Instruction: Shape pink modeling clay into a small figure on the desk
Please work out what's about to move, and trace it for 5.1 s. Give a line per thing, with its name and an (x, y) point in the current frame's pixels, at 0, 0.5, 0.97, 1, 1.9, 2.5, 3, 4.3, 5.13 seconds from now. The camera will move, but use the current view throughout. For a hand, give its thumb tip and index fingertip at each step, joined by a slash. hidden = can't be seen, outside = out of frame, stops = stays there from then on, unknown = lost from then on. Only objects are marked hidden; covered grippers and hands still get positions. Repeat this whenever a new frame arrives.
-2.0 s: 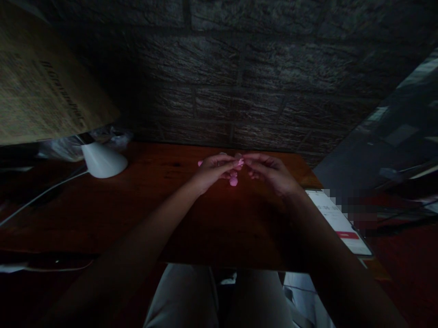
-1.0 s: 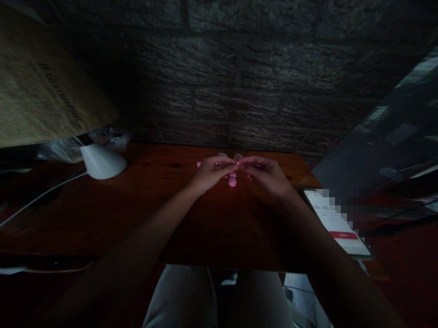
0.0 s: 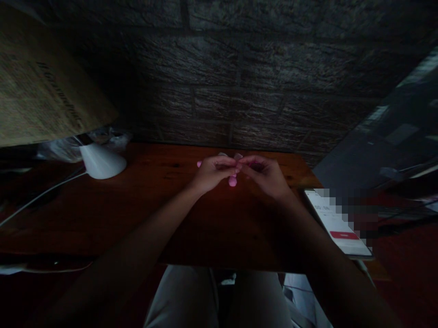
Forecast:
left hand: (240, 171)/(238, 166) (240, 169)/(237, 164) (239, 163)/(239, 161) (238, 163)/(239, 161) (238, 165)/(239, 164) (239, 167)/(241, 165) (239, 168)/(240, 165) (240, 167)/(242, 166) (240, 162)/(239, 164)

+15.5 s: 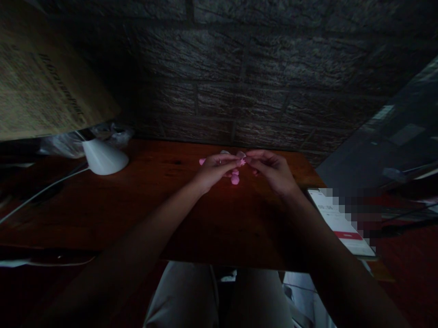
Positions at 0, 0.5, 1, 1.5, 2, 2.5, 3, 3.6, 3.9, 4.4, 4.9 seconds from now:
right hand: (246, 161)/(246, 157) (244, 163)/(244, 158) (244, 163)/(243, 156) (243, 164)/(242, 159) (244, 162)/(243, 158) (244, 163)/(243, 156) (244, 162)/(243, 158) (243, 163)/(242, 159) (242, 163)/(240, 161) stops

